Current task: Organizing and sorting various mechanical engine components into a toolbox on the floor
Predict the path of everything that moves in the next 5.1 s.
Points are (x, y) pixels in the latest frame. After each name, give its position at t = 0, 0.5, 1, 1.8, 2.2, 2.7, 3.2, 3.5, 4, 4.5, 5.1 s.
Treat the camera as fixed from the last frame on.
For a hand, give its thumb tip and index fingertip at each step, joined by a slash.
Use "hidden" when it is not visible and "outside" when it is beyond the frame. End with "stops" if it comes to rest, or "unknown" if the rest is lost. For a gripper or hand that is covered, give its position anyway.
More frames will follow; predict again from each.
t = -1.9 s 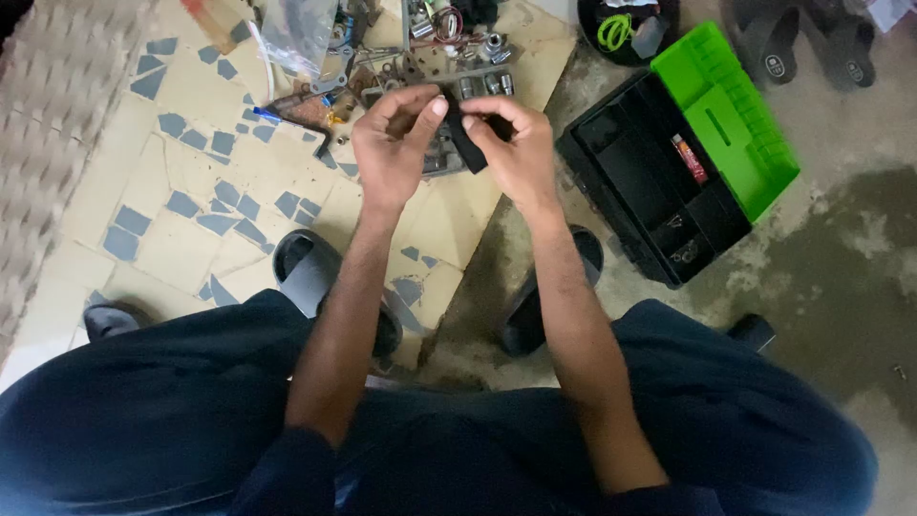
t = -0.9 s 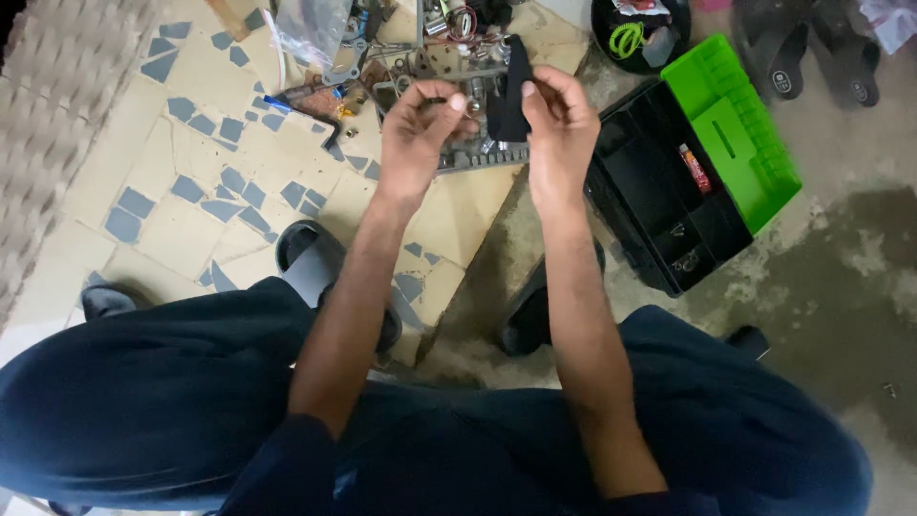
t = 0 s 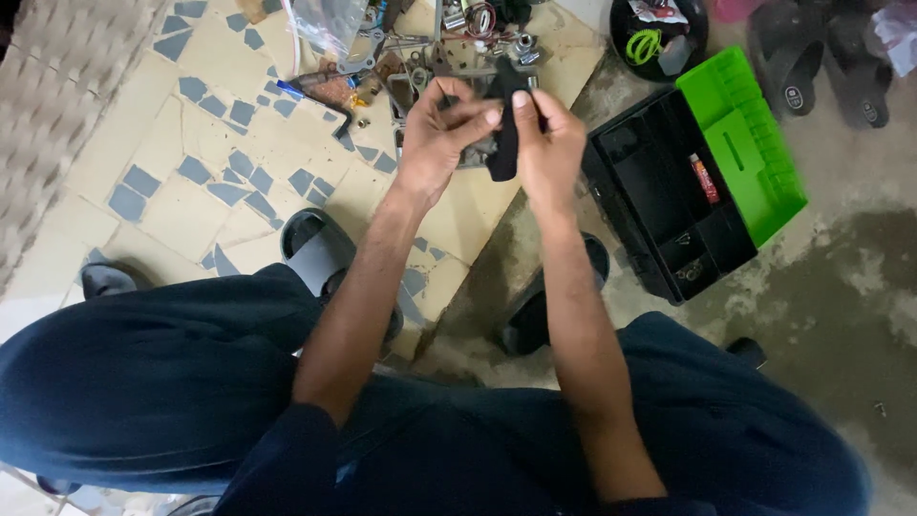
black cloth: (504, 123) (496, 142) (494, 144) (488, 143) (498, 143) (507, 142) (481, 122) (435, 120) (379, 115) (408, 87) (459, 146)
silver ring nut: hidden hidden hidden hidden hidden hidden (455, 95) (425, 73) (367, 59) (366, 52) (441, 98)
left hand: (497, 119)/(474, 99) (497, 121)/(485, 77) (485, 118)/(486, 88) (483, 102)/(486, 87) (484, 106)/(484, 121) (493, 115)/(498, 108) (448, 98)/(458, 74) (417, 78)/(413, 62) (362, 68)/(355, 47) (369, 58)/(361, 29) (433, 98)/(431, 87)
right hand: (518, 95)/(516, 126) (504, 101)/(501, 95) (499, 108)/(504, 115) (498, 117)/(498, 113) (488, 119)/(495, 116) (501, 118)/(511, 128) (484, 82)/(499, 77) (435, 88)/(442, 67) (377, 83)/(378, 62) (416, 52)/(413, 25) (456, 101)/(459, 86)

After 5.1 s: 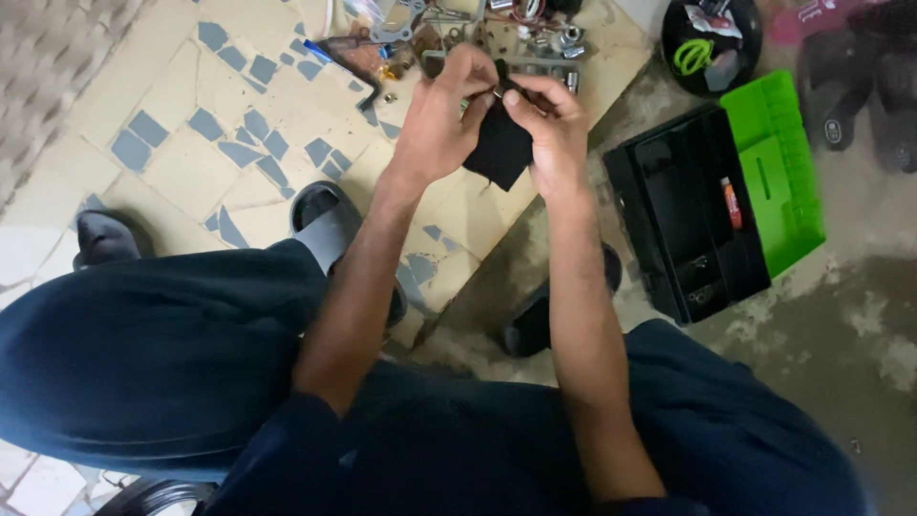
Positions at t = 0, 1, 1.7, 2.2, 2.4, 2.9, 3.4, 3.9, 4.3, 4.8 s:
black cloth: (500, 143) (550, 144) (524, 146) (503, 92) stops
silver ring nut: (496, 93) (564, 114) (492, 100) (481, 102) (483, 104) (519, 119) (638, 219) (705, 314) (698, 311) (680, 297)
left hand: (486, 92)/(487, 81) (559, 119)/(568, 92) (492, 105)/(490, 90) (475, 98)/(472, 91) (482, 103)/(478, 93) (515, 115)/(511, 110) (635, 217)/(638, 208) (674, 303)/(680, 292) (660, 310)/(688, 299) (649, 302)/(687, 299)
right hand: (507, 96)/(511, 81) (573, 104)/(578, 93) (542, 136)/(552, 130) (533, 107)/(541, 99) (528, 102)/(526, 91) (519, 128)/(521, 108) (635, 221)/(648, 206) (700, 312)/(708, 311) (695, 307)/(709, 305) (681, 302)/(695, 297)

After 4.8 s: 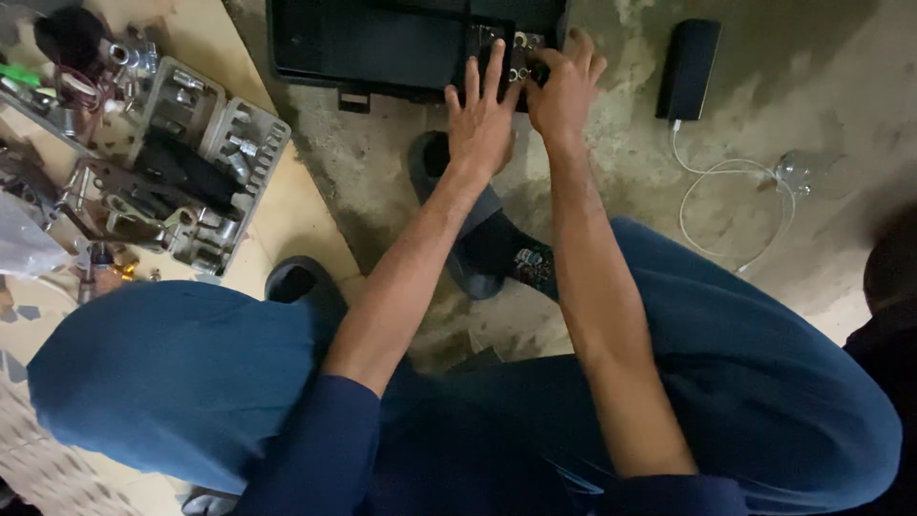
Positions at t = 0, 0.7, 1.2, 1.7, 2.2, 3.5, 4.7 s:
black cloth: (188, 168) (188, 168) (188, 168) (188, 168) (161, 144) (137, 169) (142, 278)
left hand: (499, 123)/(522, 76) (372, 138)/(362, 136) (252, 194)/(251, 197) (182, 182)/(184, 183) (183, 141)/(137, 142) (94, 173)/(103, 162) (61, 269)/(73, 237)
right hand: (529, 75)/(533, 54) (392, 49)/(392, 43) (239, 150)/(229, 142) (196, 151)/(195, 147) (159, 92)/(140, 88) (40, 121)/(32, 109) (69, 255)/(52, 247)

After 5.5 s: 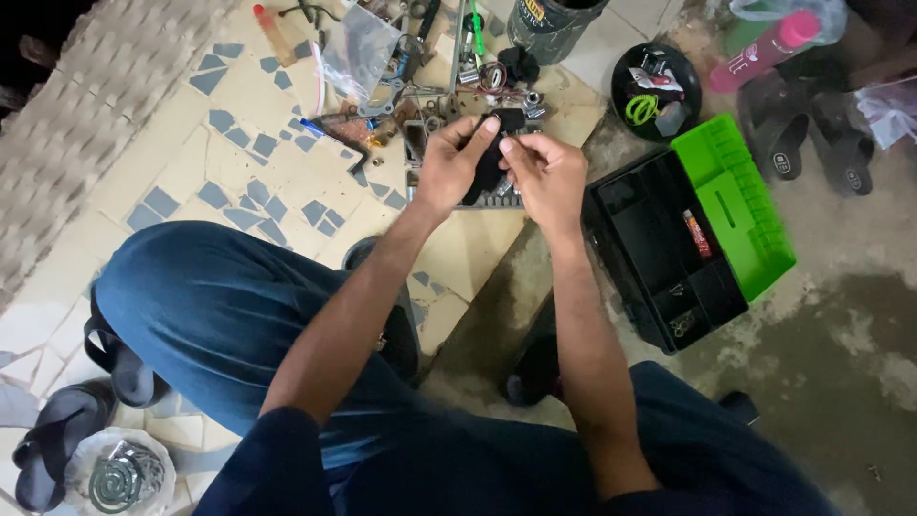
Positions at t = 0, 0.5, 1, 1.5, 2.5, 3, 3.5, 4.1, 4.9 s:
black cloth: (491, 151) (489, 163) (508, 164) (516, 195) (509, 193) (499, 175) (490, 202) (510, 195) (506, 193)
small metal hook clip: hidden hidden (530, 151) (543, 163) (528, 167) (519, 174) (519, 174) (527, 181) (534, 172)
left hand: (494, 122)/(499, 146) (493, 123)/(495, 138) (517, 140)/(495, 155) (526, 156)/(510, 170) (523, 170)/(518, 173) (502, 148)/(506, 160) (512, 174)/(494, 182) (507, 162)/(476, 189) (506, 166)/(507, 161)
right hand: (506, 142)/(504, 146) (509, 141)/(508, 152) (533, 158)/(529, 151) (551, 169)/(550, 166) (520, 187)/(527, 178) (534, 183)/(529, 164) (527, 176)/(522, 166) (539, 172)/(542, 183) (534, 176)/(530, 168)

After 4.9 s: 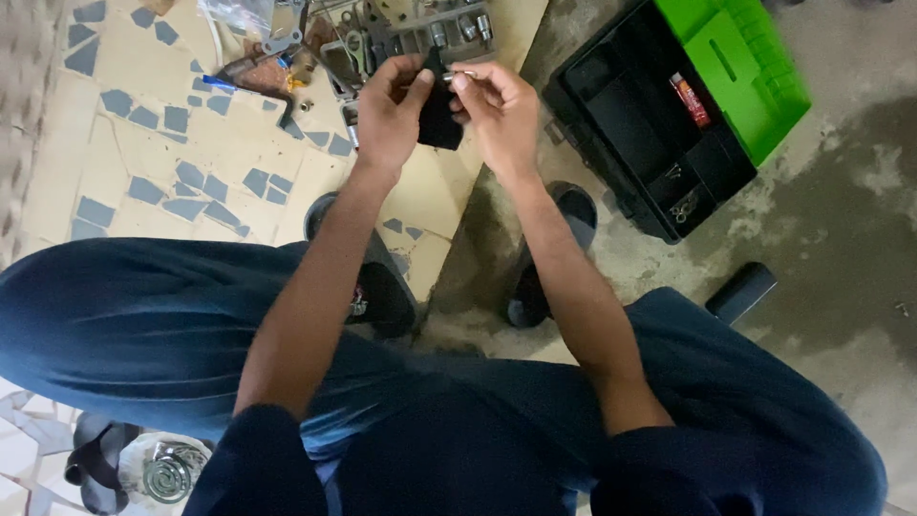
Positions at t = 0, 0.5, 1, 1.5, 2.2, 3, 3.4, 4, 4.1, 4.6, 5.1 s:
black cloth: (437, 109) (441, 123) (439, 103) (430, 110) (429, 120) (429, 136) (427, 140) (427, 151) (427, 145) (430, 140) (431, 123)
small metal hook clip: (457, 75) (458, 79) (450, 84) (443, 89) (438, 110) (434, 119) (439, 118) (450, 106) (456, 103) (451, 101) (441, 106)
left hand: (427, 74)/(429, 67) (439, 87)/(440, 84) (440, 84)/(446, 57) (420, 70)/(419, 65) (426, 86)/(429, 76) (424, 102)/(440, 100) (432, 116)/(426, 111) (418, 107)/(431, 103) (431, 122)/(432, 101) (427, 108)/(427, 114) (422, 90)/(432, 98)
right hand: (458, 80)/(452, 70) (453, 86)/(455, 76) (451, 101)/(454, 111) (456, 96)/(450, 79) (444, 111)/(446, 108) (439, 126)/(444, 123) (437, 125)/(442, 131) (443, 101)/(441, 101) (441, 104)/(439, 106) (438, 99)/(437, 101) (458, 112)/(450, 106)

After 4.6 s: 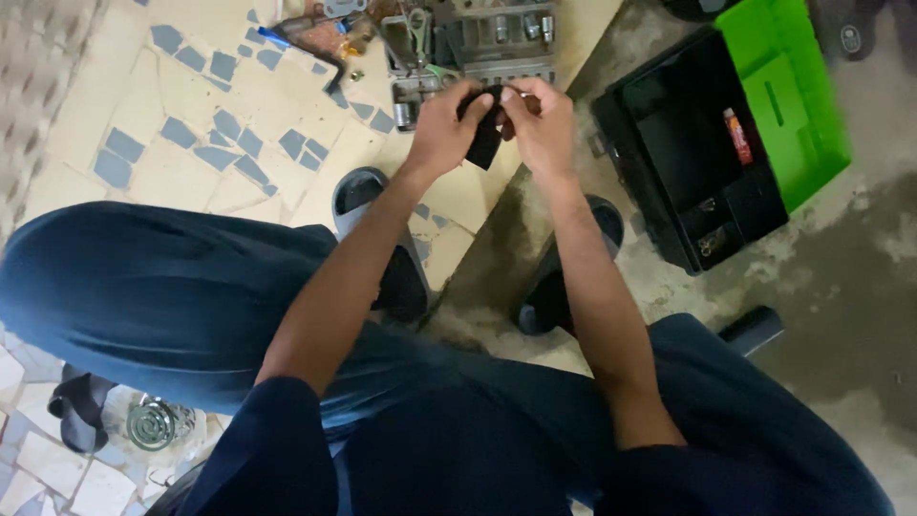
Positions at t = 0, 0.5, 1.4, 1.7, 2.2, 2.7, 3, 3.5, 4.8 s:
black cloth: (484, 129) (487, 113) (622, 125) (674, 50) (707, 74) stops
small metal hook clip: (516, 93) (508, 96) (707, 115) (741, 86) (708, 87) (704, 92) (703, 93) (702, 94) hidden
left hand: (489, 96)/(486, 103) (486, 78)/(492, 87) (660, 96)/(641, 113) (684, 55)/(692, 50) (707, 80)/(705, 74) (703, 84)/(706, 74) (704, 87)/(697, 75) (708, 85)/(697, 80) (704, 84)/(710, 78)
right hand: (504, 89)/(501, 91) (523, 105)/(516, 98) (698, 126)/(699, 121) (740, 96)/(741, 94) (714, 94)/(717, 88) (712, 107)/(711, 90) (714, 108)/(711, 91) (709, 107)/(709, 95) (701, 107)/(707, 101)

